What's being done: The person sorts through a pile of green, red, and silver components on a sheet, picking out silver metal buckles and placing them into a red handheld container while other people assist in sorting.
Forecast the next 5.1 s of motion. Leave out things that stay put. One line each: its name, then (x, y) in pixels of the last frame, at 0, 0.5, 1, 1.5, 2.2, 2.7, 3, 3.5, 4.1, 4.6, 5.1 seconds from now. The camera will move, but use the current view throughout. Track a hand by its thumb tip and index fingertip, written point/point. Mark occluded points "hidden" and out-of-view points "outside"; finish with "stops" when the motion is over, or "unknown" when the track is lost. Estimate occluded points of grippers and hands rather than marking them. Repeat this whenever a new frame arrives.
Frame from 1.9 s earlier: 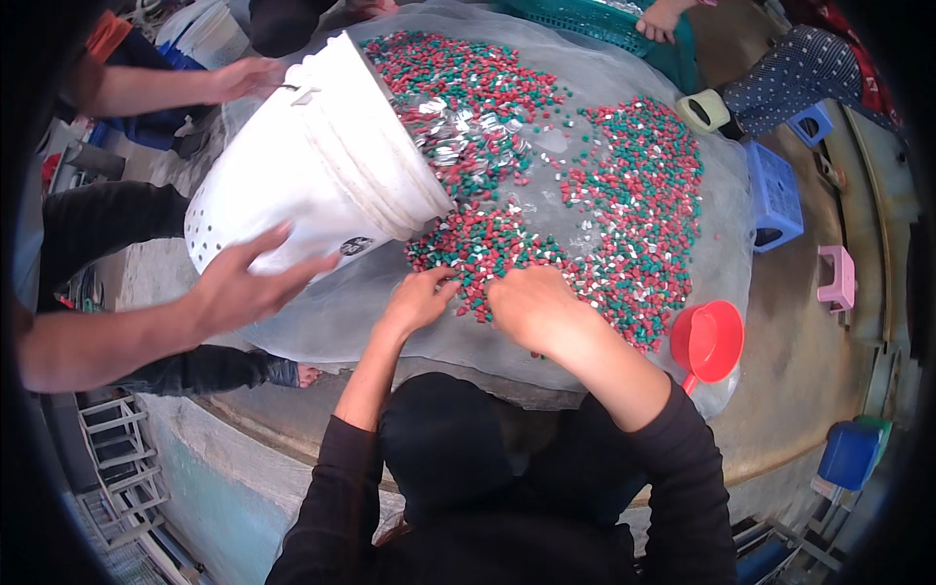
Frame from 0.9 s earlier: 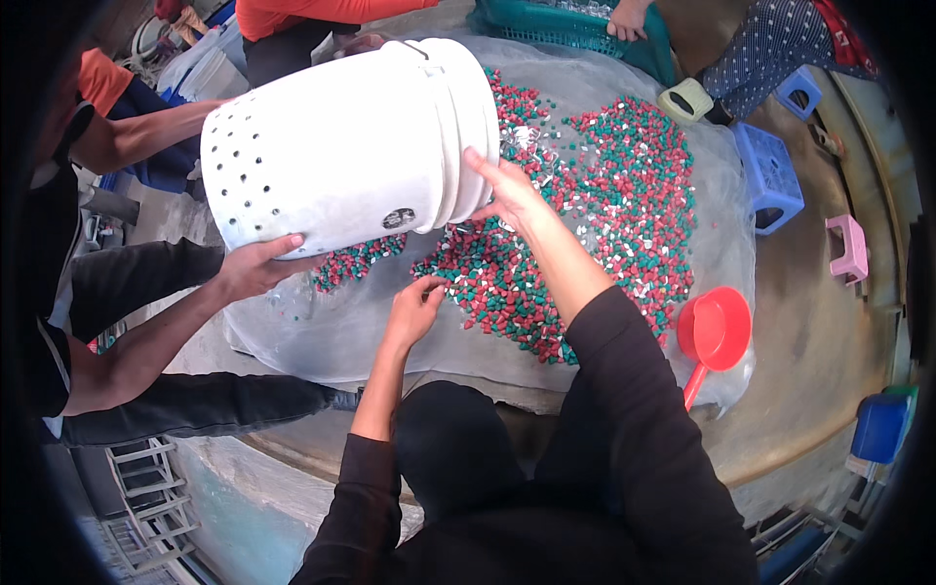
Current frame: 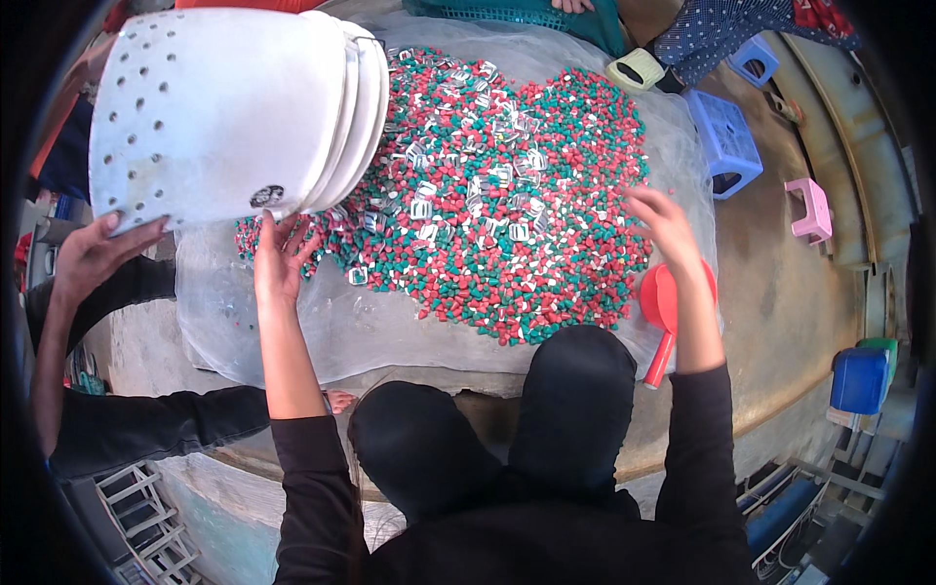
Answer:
white perforated bucket: (238, 117) (260, 226) (260, 226) (260, 226) (260, 226) (260, 226) (260, 226) hidden hidden hidden hidden
red plastic scoop: (667, 298) (677, 295) (655, 319) (643, 322) stops
handful of silver buckles: hidden hidden hidden hidden (478, 177) (476, 183) (523, 183) (520, 188) (582, 205) hidden hidden
handful of silver buckles: hidden hidden hidden (535, 175) (534, 173) (566, 146) (544, 167) (536, 181) (635, 214) (645, 312) (645, 312)
left hand: (268, 209)/(293, 211) (375, 208)/(383, 206) (490, 216)/(491, 206) (505, 202)/(502, 195) (478, 165)/(480, 159) (485, 164)/(485, 170) (528, 185)/(515, 174) (522, 196)/(521, 181) (582, 201)/(582, 206) (640, 262)/(641, 244) (463, 174)/(470, 174)
right hand: (633, 203)/(628, 194) (681, 321)/(695, 318) (680, 287)/(689, 269) (547, 177)/(533, 162) (523, 169)/(534, 161) (555, 134)/(553, 139) (535, 174)/(539, 161) (538, 178)/(548, 178) (642, 209)/(647, 209) (658, 283)/(660, 263) (539, 175)/(543, 175)

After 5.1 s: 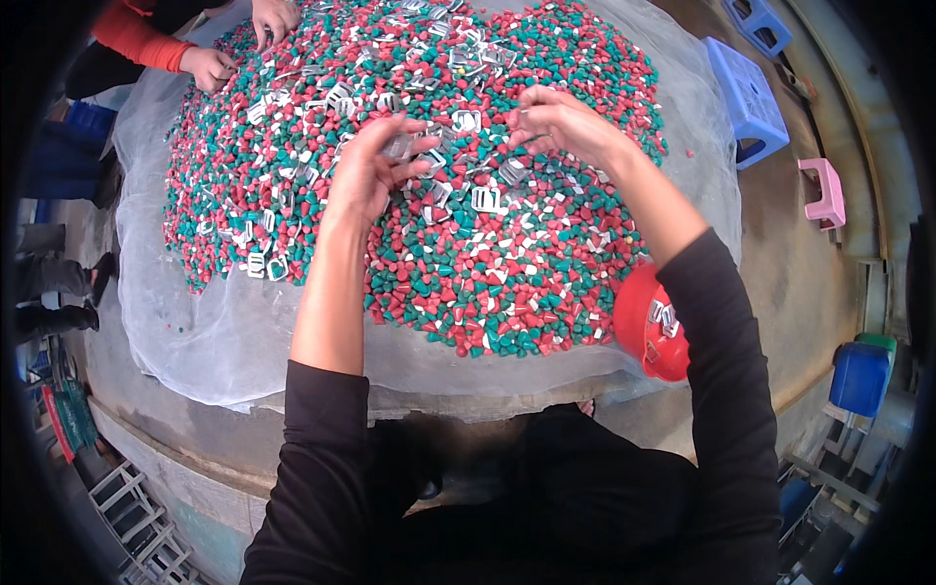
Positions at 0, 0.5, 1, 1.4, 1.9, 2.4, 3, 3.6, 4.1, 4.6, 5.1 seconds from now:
handful of silver buckles: (405, 146) (411, 134) (434, 147) (435, 149) (436, 152) (459, 164) (591, 177) hidden hidden hidden hidden
handful of silver buckles: hidden (486, 107) (453, 117) (524, 110) (508, 133) (518, 168) (695, 228) hidden hidden hidden hidden
handful of silver buckles: hidden hidden hidden hidden hidden hidden hidden hidden (387, 176) (436, 194) (367, 185)
handful of silver buckles: hidden hidden hidden hidden hidden hidden hidden hidden hidden (490, 169) (513, 157)
left hand: (399, 118)/(413, 120) (408, 128)/(404, 126) (443, 163)/(424, 154) (464, 160)/(457, 153) (452, 121)/(456, 115) (469, 154)/(454, 142) (624, 156)/(620, 157) (543, 197)/(546, 186) (398, 171)/(400, 169) (432, 206)/(426, 199) (373, 192)/(352, 178)
right hand: (512, 117)/(519, 118) (485, 100)/(474, 97) (446, 132)/(446, 118) (506, 93)/(494, 95) (499, 147)/(502, 136) (534, 178)/(508, 158) (686, 218)/(669, 202) (635, 239)/(628, 214) (501, 187)/(496, 179) (487, 176)/(493, 162) (507, 137)/(498, 134)

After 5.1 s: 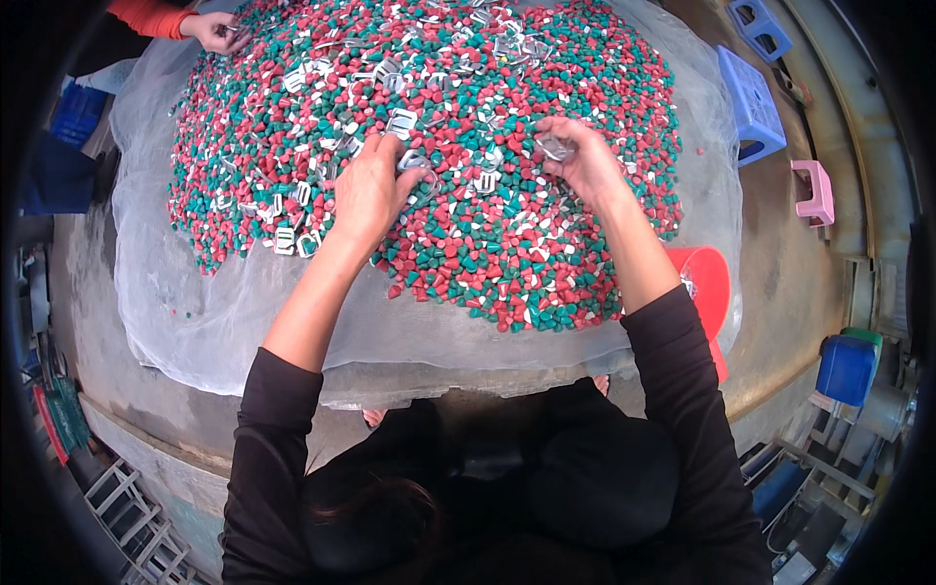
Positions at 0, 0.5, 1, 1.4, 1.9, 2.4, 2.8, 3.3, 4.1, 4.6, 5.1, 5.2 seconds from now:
handful of silver buckles: (412, 164) (406, 131) (371, 151) (378, 138) (564, 215) (704, 300) hidden hidden hidden hidden hidden hidden
handful of silver buckles: (554, 146) (517, 139) (479, 85) (493, 112) (529, 120) (707, 311) hidden hidden hidden hidden hidden hidden
handful of silver buckles: hidden hidden hidden hidden hidden hidden hidden (374, 175) (359, 140) (356, 130) (326, 170) (347, 160)
handful of silver buckles: hidden hidden hidden hidden hidden hidden hidden (514, 151) (405, 72) (426, 65) (384, 97) (370, 109)
left hand: (418, 171)/(396, 156) (412, 136)/(390, 131) (384, 121)/(389, 109) (379, 117)/(384, 111) (404, 80)/(401, 72) (699, 290)/(692, 278) (496, 180)/(488, 169) (357, 162)/(364, 163) (369, 152)/(354, 134) (363, 142)/(350, 125) (331, 128)/(334, 127) (353, 130)/(358, 128)
right hand: (551, 128)/(541, 124) (514, 122)/(508, 130) (473, 62)/(469, 69) (460, 118)/(470, 117) (529, 111)/(532, 115) (691, 317)/(697, 305) (626, 240)/(619, 221) (522, 146)/(515, 143) (402, 85)/(408, 68) (410, 25)/(404, 38) (375, 102)/(392, 90) (363, 122)/(369, 109)

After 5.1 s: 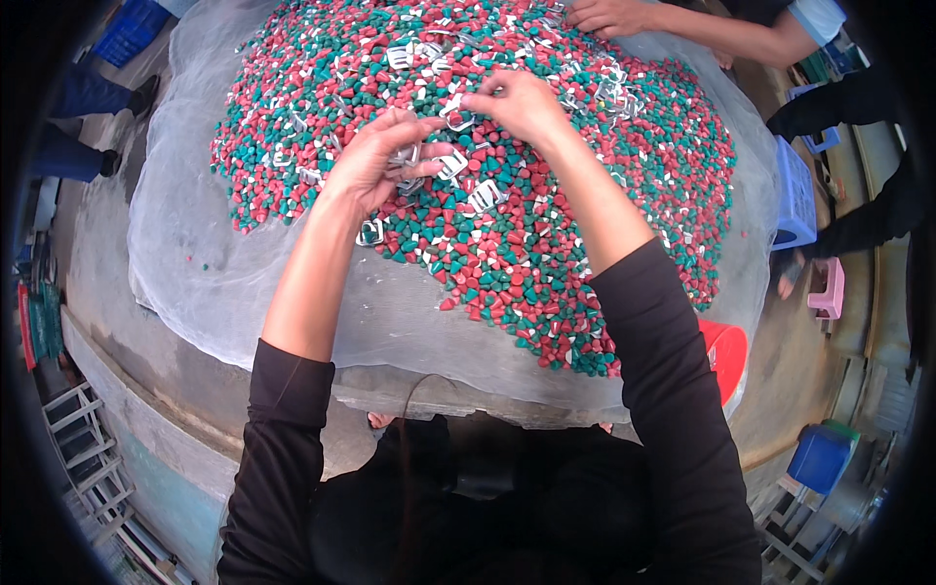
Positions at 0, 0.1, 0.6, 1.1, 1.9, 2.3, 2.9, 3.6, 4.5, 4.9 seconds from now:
handful of silver buckles: (407, 161) (428, 157) (476, 153) (456, 150) (399, 118) (447, 149) (404, 179) (432, 176) (619, 244) (641, 358)
handful of silver buckles: (475, 102) (458, 111) (538, 142) (493, 150) (507, 109) (521, 189) (548, 200) (531, 247) (729, 324) (732, 357)
left hand: (425, 119)/(425, 119) (445, 128)/(448, 127) (474, 168)/(466, 140) (474, 163)/(458, 139) (389, 105)/(397, 113) (448, 146)/(435, 132) (419, 195)/(405, 167) (437, 142)/(451, 146) (656, 218)/(649, 226) (636, 362)/(641, 345)
right hand: (467, 105)/(483, 98) (450, 122)/(457, 110) (524, 113)/(513, 127) (488, 164)/(493, 148) (508, 103)/(507, 97) (497, 197)/(500, 181) (554, 194)/(531, 172) (523, 269)/(530, 248) (727, 324)/(725, 323) (728, 364)/(732, 352)

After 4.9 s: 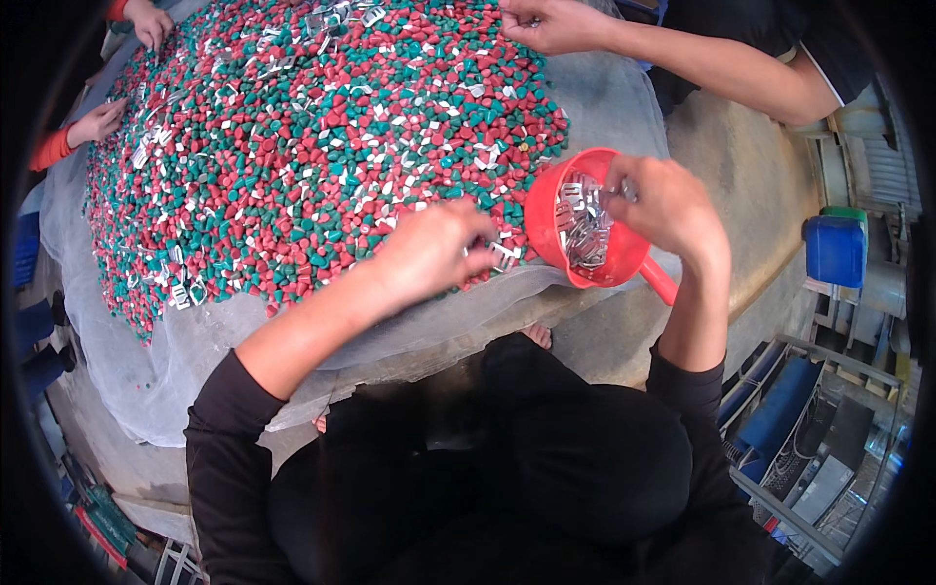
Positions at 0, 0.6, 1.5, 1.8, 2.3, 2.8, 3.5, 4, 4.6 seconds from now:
handful of silver buckles: hidden hidden (203, 290) (203, 271) (220, 256) (194, 230) (198, 296) (188, 343) (198, 301)
handful of silver buckles: hidden hidden hidden hidden (258, 201) (235, 196) (215, 230) (212, 274) (155, 237)
left hand: (489, 259)/(487, 237) (616, 227)/(629, 189) (221, 295)/(183, 278) (217, 271)/(177, 249) (228, 269)/(215, 251) (190, 230)/(185, 231) (204, 292)/(188, 289) (175, 319)/(181, 314) (205, 313)/(201, 305)
right hand: (617, 203)/(618, 185) (659, 147)/(664, 133) (392, 90)/(363, 51) (230, 211)/(203, 181) (255, 200)/(255, 150) (236, 191)/(234, 139) (185, 215)/(190, 208) (212, 270)/(211, 256) (148, 232)/(156, 226)

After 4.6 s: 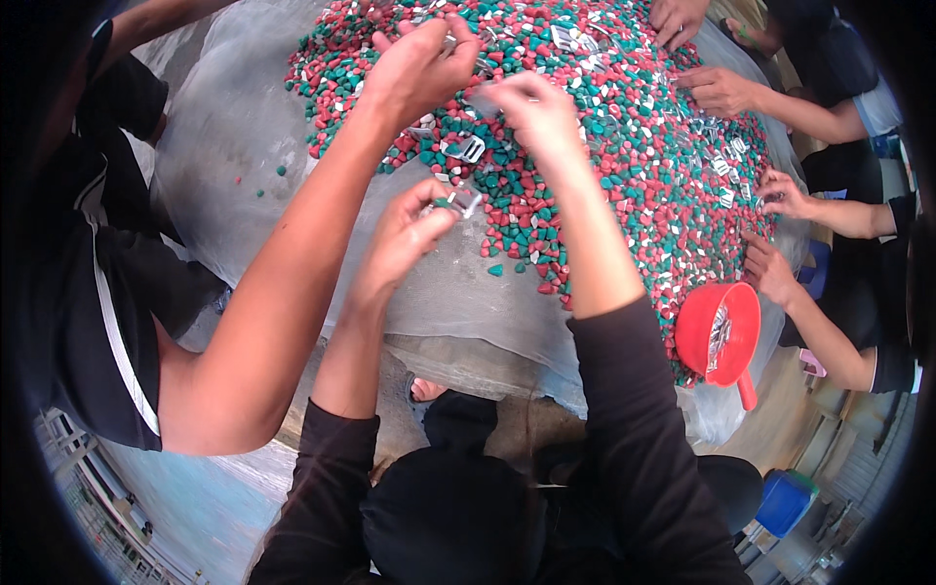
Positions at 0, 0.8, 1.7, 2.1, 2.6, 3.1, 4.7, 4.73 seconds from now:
handful of silver buckles: (456, 200) (394, 146) (515, 147) (502, 146) (481, 144) (483, 118) (577, 179) (578, 176)
handful of silver buckles: (486, 102) (523, 87) (580, 159) (622, 183) (614, 181) (739, 319) hidden hidden
left hand: (455, 218)/(453, 205) (411, 143)/(393, 135) (517, 147)/(517, 135) (547, 125)/(519, 101) (495, 101)/(493, 119) (504, 132)/(490, 112) (576, 188)/(564, 163) (577, 187)/(565, 162)
right hand: (491, 92)/(495, 95) (495, 95)/(494, 81) (572, 158)/(570, 141) (610, 146)/(601, 135) (609, 181)/(618, 187) (734, 315)/(743, 308) (605, 139)/(595, 120) (601, 142)/(588, 123)

